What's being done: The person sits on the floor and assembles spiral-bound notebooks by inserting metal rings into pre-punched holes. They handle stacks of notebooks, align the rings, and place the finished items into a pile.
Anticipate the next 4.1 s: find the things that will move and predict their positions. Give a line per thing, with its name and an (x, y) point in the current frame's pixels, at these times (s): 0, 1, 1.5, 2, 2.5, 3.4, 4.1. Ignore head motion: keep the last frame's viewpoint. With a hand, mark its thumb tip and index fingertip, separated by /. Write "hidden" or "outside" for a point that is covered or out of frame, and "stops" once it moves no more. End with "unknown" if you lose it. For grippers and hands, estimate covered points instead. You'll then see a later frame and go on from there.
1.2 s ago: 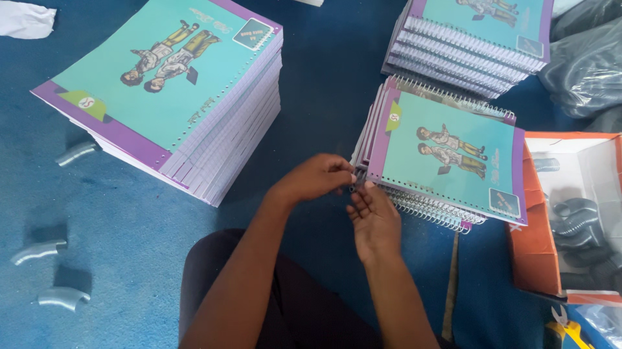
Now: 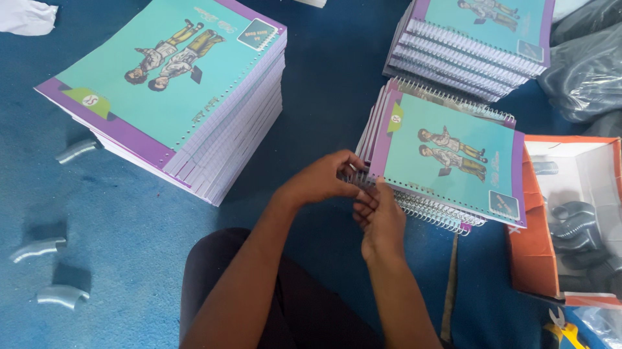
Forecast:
metal spiral coil: (356, 178) (363, 182) (359, 174) (358, 180) (357, 177) (367, 184) (369, 183)
left hand: (359, 190)/(363, 172) (365, 177)/(357, 185) (369, 177)/(354, 172) (361, 170)/(358, 182) (362, 185)/(364, 175) (364, 175)/(362, 182) (371, 179)/(361, 188)
right hand: (382, 181)/(364, 190) (386, 176)/(360, 188) (375, 174)/(374, 176) (373, 182)/(371, 180) (388, 181)/(372, 182) (391, 177)/(370, 189) (392, 174)/(371, 181)

